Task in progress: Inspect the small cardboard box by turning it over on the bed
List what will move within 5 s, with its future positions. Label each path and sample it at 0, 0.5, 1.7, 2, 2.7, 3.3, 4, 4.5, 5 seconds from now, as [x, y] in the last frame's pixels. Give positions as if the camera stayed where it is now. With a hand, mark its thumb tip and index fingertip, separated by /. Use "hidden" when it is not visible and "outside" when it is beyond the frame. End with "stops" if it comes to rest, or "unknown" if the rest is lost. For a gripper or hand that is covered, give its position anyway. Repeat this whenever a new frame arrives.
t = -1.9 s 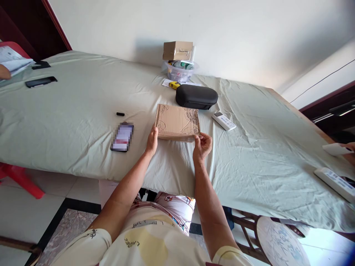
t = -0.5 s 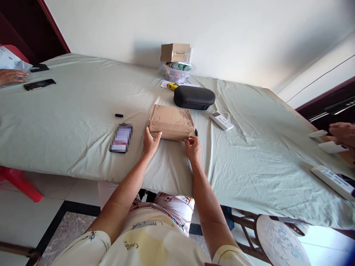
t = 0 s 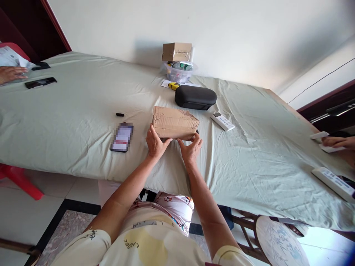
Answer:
scribbled brown cardboard box: [175, 123] [174, 122] [175, 122] [175, 123] [167, 122] [167, 124] [174, 123] stops
left hand: [171, 138]/[150, 124] [167, 135]/[149, 122] [153, 132]/[152, 127] [155, 134]/[151, 127] [159, 131]/[144, 121] [154, 126]/[139, 119] [177, 144]/[175, 133] [169, 140]/[172, 136] [167, 136]/[167, 129]
right hand: [179, 139]/[193, 132] [182, 139]/[192, 131] [188, 140]/[188, 137] [186, 141]/[187, 140] [176, 143]/[181, 145] [174, 142]/[177, 148] [182, 137]/[183, 145] [199, 133]/[199, 141] [194, 134]/[192, 140]

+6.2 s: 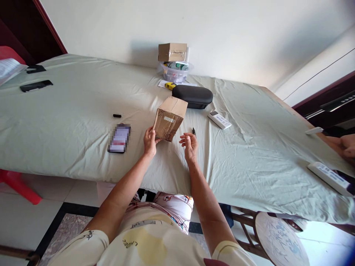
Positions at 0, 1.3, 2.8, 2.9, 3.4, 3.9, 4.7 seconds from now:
scribbled brown cardboard box: [170, 118] [170, 119] [174, 121] [175, 121] [174, 124] [169, 122] [175, 119]
left hand: [153, 128]/[154, 128] [156, 129]/[156, 135] [162, 134]/[155, 120] [160, 132]/[155, 120] [156, 129]/[154, 122] [144, 125]/[150, 123] [159, 130]/[156, 124]
right hand: [187, 135]/[183, 135] [176, 139]/[177, 136] [193, 133]/[199, 131] [198, 133]/[199, 132] [197, 135]/[195, 135] [191, 136]/[189, 132] [200, 135]/[194, 131]

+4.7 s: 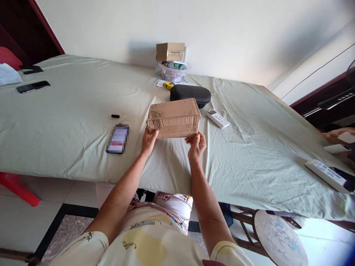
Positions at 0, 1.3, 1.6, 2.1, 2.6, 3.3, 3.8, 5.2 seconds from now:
scribbled brown cardboard box: [174, 119] [172, 121] [171, 122] [170, 122] [172, 122] [166, 124] [164, 118] [160, 117]
left hand: [157, 129]/[155, 124] [153, 130]/[147, 126] [150, 128]/[148, 127] [152, 133]/[149, 130] [168, 139]/[152, 125] [145, 135]/[140, 123] [142, 131]/[139, 123] [156, 130]/[141, 119]
right hand: [198, 134]/[192, 131] [193, 135]/[191, 134] [191, 134]/[189, 133] [183, 140]/[184, 139] [171, 139]/[190, 129] [179, 137]/[190, 127] [177, 138]/[193, 126] [170, 141]/[171, 143]

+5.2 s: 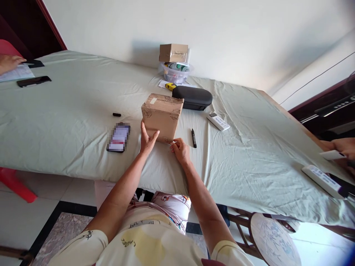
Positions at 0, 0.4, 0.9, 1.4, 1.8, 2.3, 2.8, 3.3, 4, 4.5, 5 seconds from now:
scribbled brown cardboard box: [162, 117] [171, 120] [175, 119] [174, 119] [172, 120] [170, 122] [169, 124] stops
left hand: [158, 130]/[143, 119] [158, 131]/[150, 120] [158, 131]/[148, 121] [151, 129]/[148, 122] [152, 129]/[149, 123] [152, 128]/[146, 119] [153, 128]/[146, 121] stops
right hand: [170, 142]/[172, 143] [169, 142]/[171, 149] [173, 140]/[168, 148] [174, 139]/[171, 146] [195, 134]/[198, 130] [186, 136]/[185, 137] [180, 141]/[182, 144] [186, 135]/[186, 140] [188, 136]/[196, 126] [183, 136]/[189, 128] [191, 126]/[190, 127]

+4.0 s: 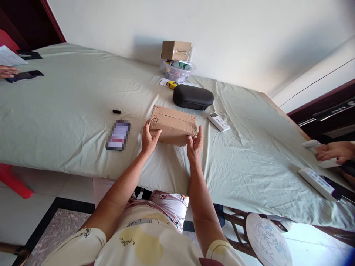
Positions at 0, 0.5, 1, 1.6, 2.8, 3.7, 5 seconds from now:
left hand: [160, 129]/[150, 119] [157, 128]/[146, 119] [158, 128]/[148, 120] [158, 129]/[150, 122] [152, 131]/[152, 124] [148, 128]/[149, 127] [146, 127]/[146, 127]
right hand: [189, 135]/[197, 126] [184, 136]/[190, 127] [192, 126]/[191, 127] [191, 121]/[191, 114] [149, 120]/[150, 109] [191, 131]/[193, 127] [193, 135]/[193, 132]

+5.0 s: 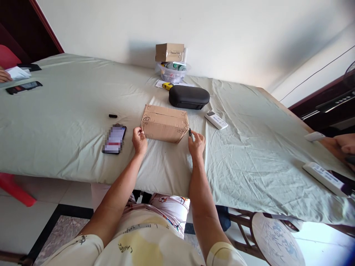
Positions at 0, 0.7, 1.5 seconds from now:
black marker pen: [191, 135] [202, 135] [188, 142]
right hand: [190, 135]/[190, 132] [193, 132]/[201, 130] [184, 138]/[184, 139]

